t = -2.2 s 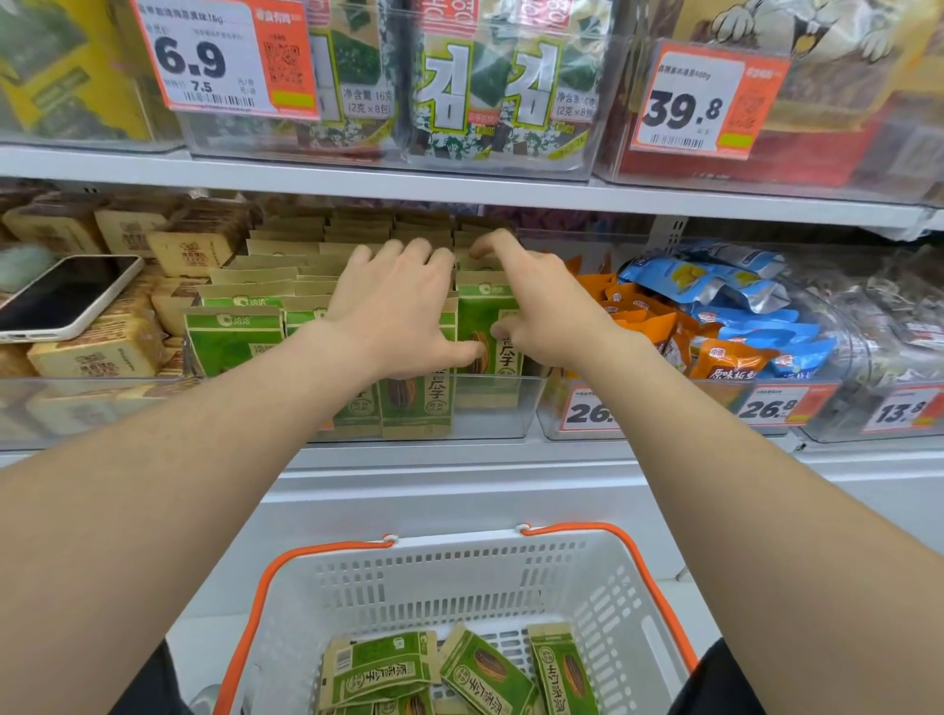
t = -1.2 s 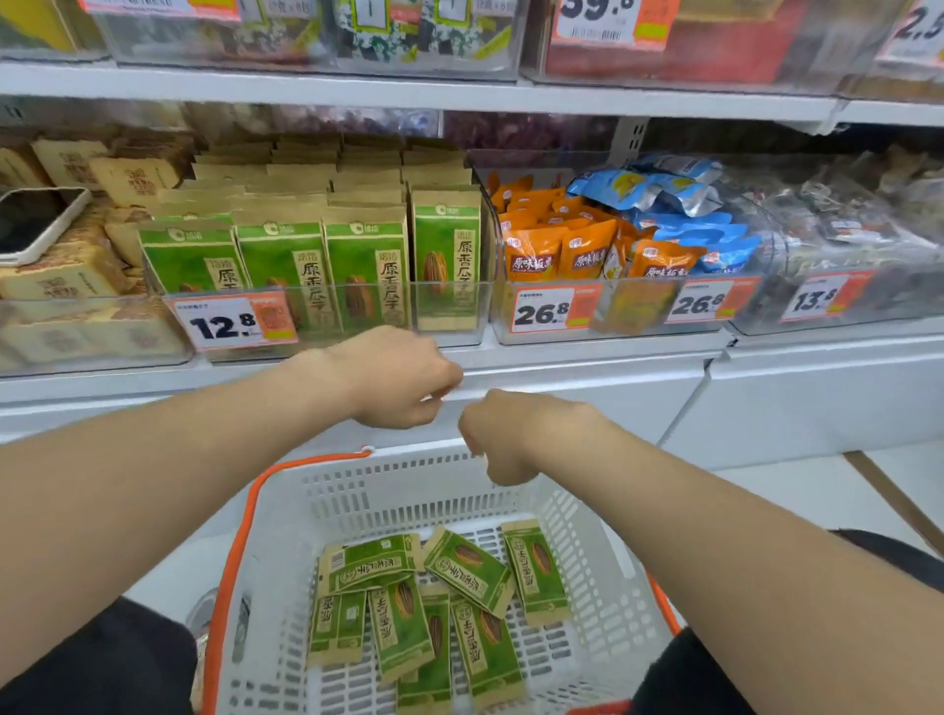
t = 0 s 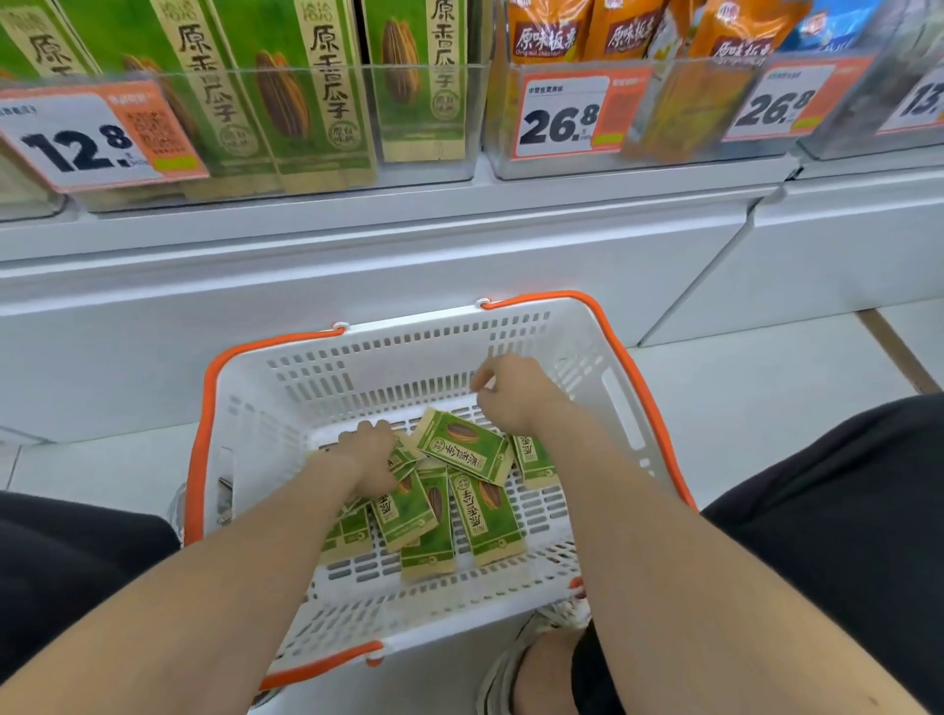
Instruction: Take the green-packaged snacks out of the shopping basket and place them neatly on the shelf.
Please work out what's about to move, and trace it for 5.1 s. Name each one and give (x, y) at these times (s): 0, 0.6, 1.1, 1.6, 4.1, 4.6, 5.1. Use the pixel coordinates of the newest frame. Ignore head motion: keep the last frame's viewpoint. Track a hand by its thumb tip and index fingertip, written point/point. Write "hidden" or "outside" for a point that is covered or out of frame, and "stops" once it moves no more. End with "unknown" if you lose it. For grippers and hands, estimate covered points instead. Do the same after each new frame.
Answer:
green sunflower seed packet: (386, 460) (408, 408) (456, 259) outside (417, 58) stops
green sunflower seed packet: (404, 510) (404, 510) (404, 510) (404, 510) (386, 446) (445, 356) (397, 55)
left hand: (389, 483)/(383, 442) (397, 408)/(411, 395) (437, 249)/(467, 228) outside (400, 495)/(434, 453) (428, 317)/(441, 315) (367, 57)/(376, 38)
right hand: (493, 392)/(478, 390) (493, 378)/(479, 370) (454, 246)/(459, 203) outside (465, 444)/(457, 446) (493, 313)/(518, 280) outside

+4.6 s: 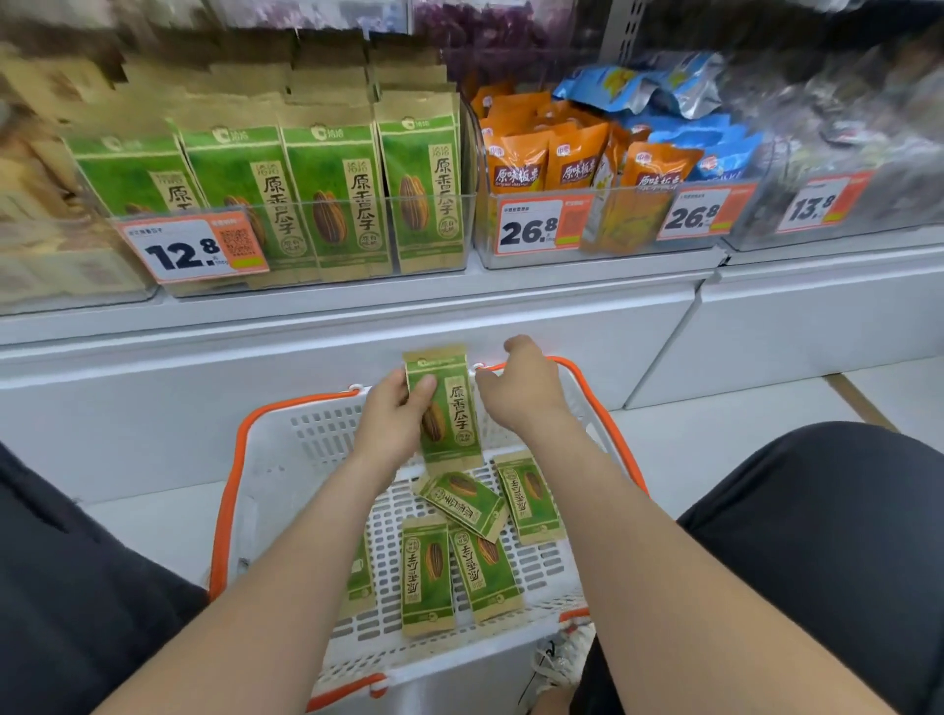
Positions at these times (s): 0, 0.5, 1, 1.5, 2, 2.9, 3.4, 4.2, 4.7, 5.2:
green sunflower seed packet: (444, 408) (410, 197) (421, 64) (412, 142) (419, 180) (423, 196) stops
green sunflower seed packet: (426, 576) (426, 576) (426, 576) (426, 576) (426, 576) (426, 576) (426, 576) (426, 576) (426, 576) (409, 562)
left hand: (430, 376)/(441, 375) (391, 199)/(398, 186) (369, 132)/(375, 83) (419, 172)/(377, 94) (392, 79)/(393, 92) (370, 63)/(375, 59) (380, 178)/(362, 99) (427, 372)/(427, 376) (406, 555)/(449, 533) (397, 588)/(449, 547)
right hand: (483, 372)/(504, 346) (442, 160)/(467, 110) (471, 66)/outside (435, 145)/(416, 63) (441, 160)/(437, 113) (423, 182)/(421, 104) (430, 182)/(436, 69) (473, 426)/(452, 412) (490, 547)/(479, 551) (494, 537)/(482, 540)

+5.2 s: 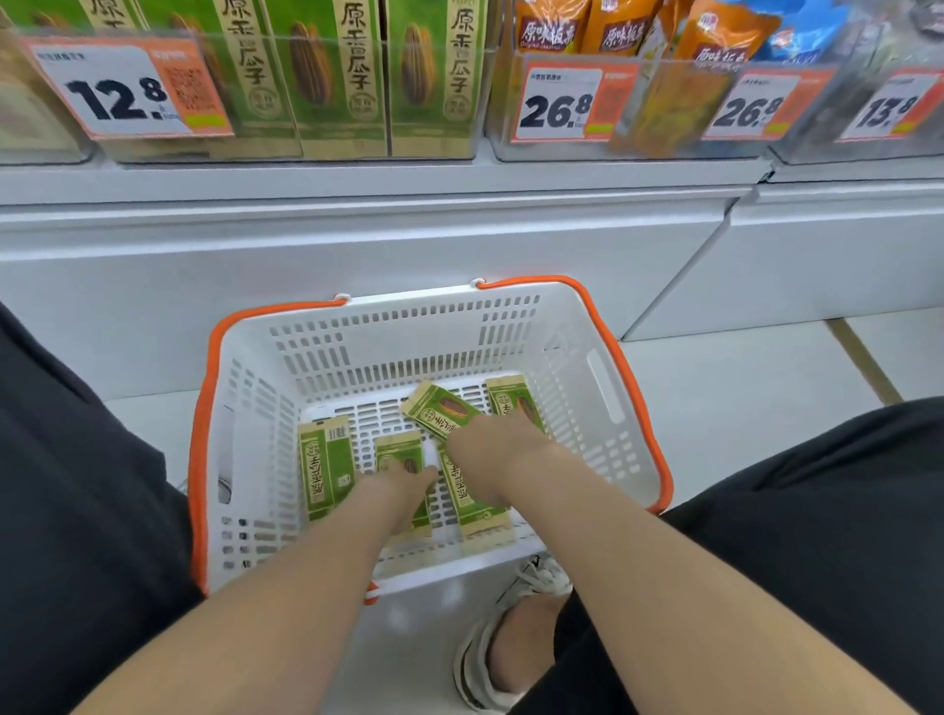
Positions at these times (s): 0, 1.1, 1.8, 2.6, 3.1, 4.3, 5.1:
green sunflower seed packet: (403, 479) (452, 391) (447, 23) outside outside (428, 49) (428, 49)
left hand: (383, 503)/(437, 467) (458, 347)/(440, 380) outside outside outside (370, 5)/outside (432, 260)/(423, 251)
right hand: (487, 458)/(475, 461) (497, 342)/(504, 307) (441, 92)/outside outside outside (439, 21)/outside (501, 284)/(481, 279)

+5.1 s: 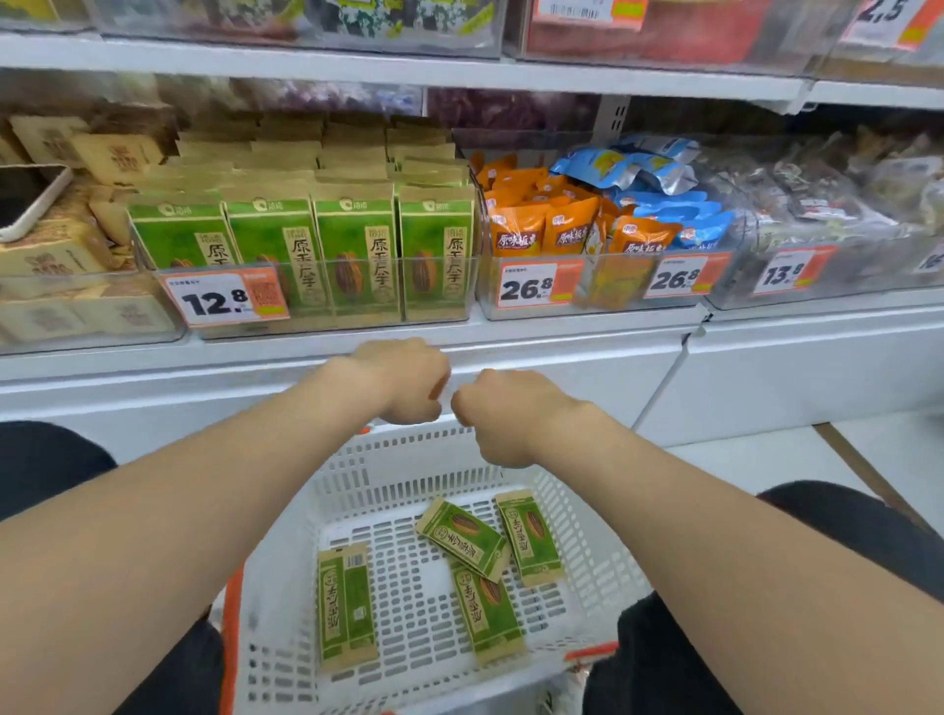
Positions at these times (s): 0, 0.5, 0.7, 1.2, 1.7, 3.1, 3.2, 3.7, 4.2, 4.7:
green sunflower seed packet: (347, 606) (347, 606) (347, 605) (364, 613) (422, 519) (376, 154) (365, 175) (350, 215) (351, 232) (350, 236)
left hand: (435, 401)/(428, 393) (334, 587)/(349, 585) (363, 621)/(380, 589) (386, 585)/(385, 580) (418, 476)/(429, 502) (339, 228)/(344, 193) (341, 239)/(335, 202) (304, 212)/(319, 201) (284, 165)/(320, 157) (290, 158)/(330, 161)
right hand: (490, 422)/(474, 417) (427, 562)/(427, 576) (431, 563)/(418, 562) (437, 552)/(426, 553) (478, 494)/(425, 463) (418, 157)/(416, 102) (405, 171)/(398, 115) (381, 197)/(358, 143) (376, 231)/(359, 161) (364, 189)/(337, 153)

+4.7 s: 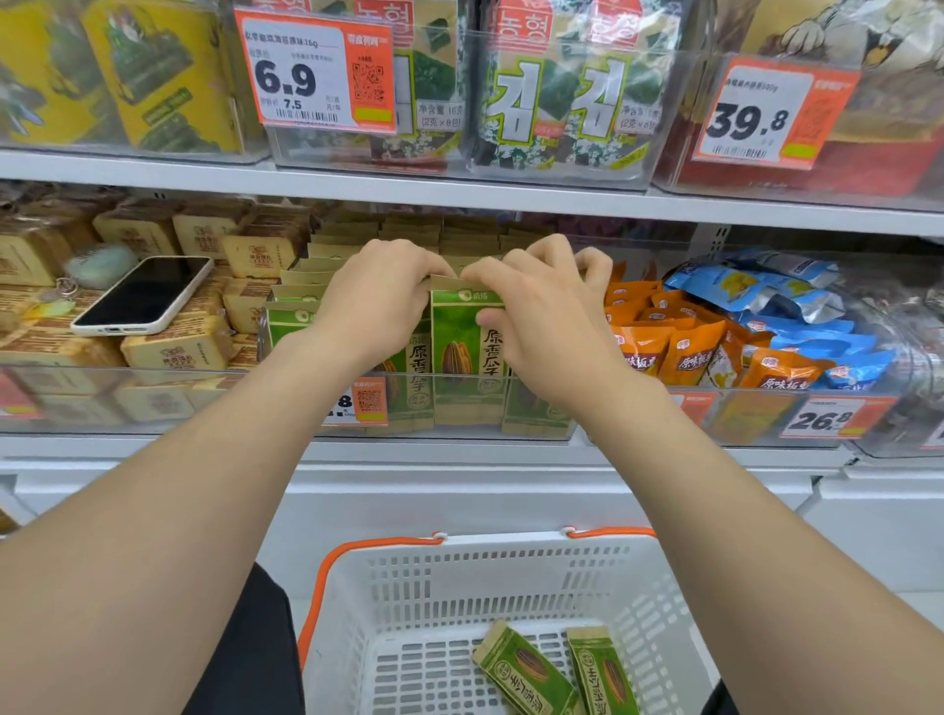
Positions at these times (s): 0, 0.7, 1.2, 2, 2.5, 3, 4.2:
green sunflower seed packet: (468, 354) (471, 386) stops
green sunflower seed packet: (527, 672) (527, 672) (527, 672) (555, 705) (557, 630) (515, 519) (438, 275)
left hand: (419, 273)/(455, 275) (486, 296)/(497, 285) (580, 507)/(564, 518) (511, 696)/(547, 659) (573, 691)/(544, 624) (492, 482)/(506, 524) (372, 330)/(390, 294)
right hand: (490, 309)/(468, 274) (543, 332)/(538, 288) (647, 540)/(618, 527) (604, 635)/(582, 607) (611, 598)/(594, 578) (545, 507)/(558, 461) (461, 295)/(479, 223)

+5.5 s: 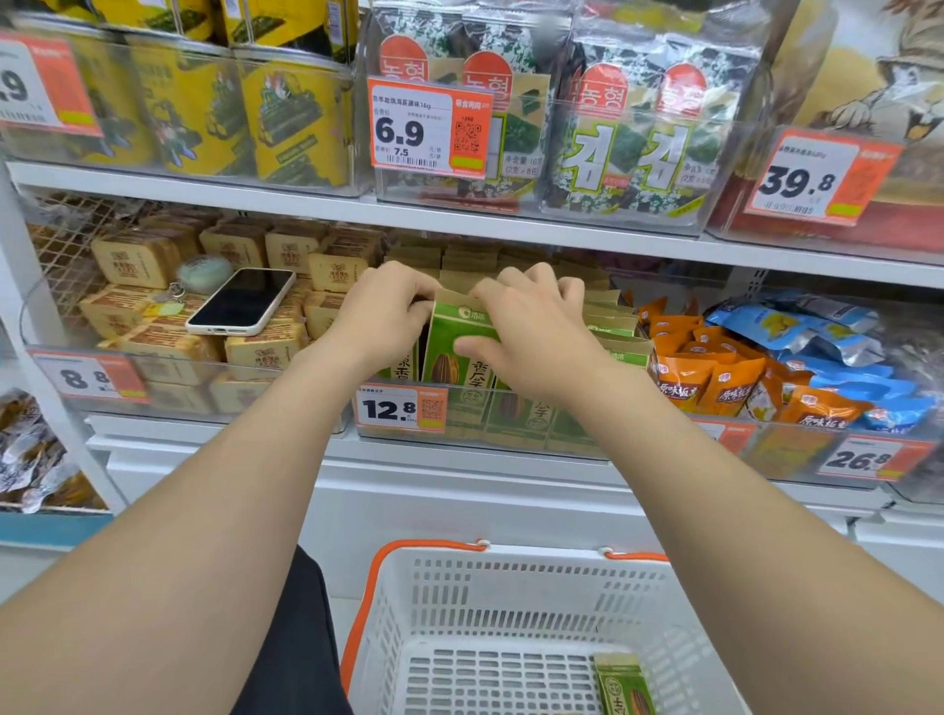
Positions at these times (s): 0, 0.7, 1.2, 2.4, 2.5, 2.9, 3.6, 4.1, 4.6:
green sunflower seed packet: outside outside outside outside outside (548, 628) (487, 453) (431, 321) (412, 287)
left hand: (422, 300)/(450, 315) (447, 296)/(462, 306) (593, 400)/(589, 404) (544, 657)/(551, 680) (539, 651)/(543, 668) (529, 693)/(529, 595) (453, 348)/(473, 358) (363, 242)/(401, 272) (328, 308)/(368, 301)
right hand: (456, 335)/(471, 306) (470, 331)/(451, 331) (519, 524)/(503, 517) outside outside (550, 597)/(528, 625) (525, 403)/(517, 413) (452, 320)/(472, 278) (451, 303)/(473, 272)

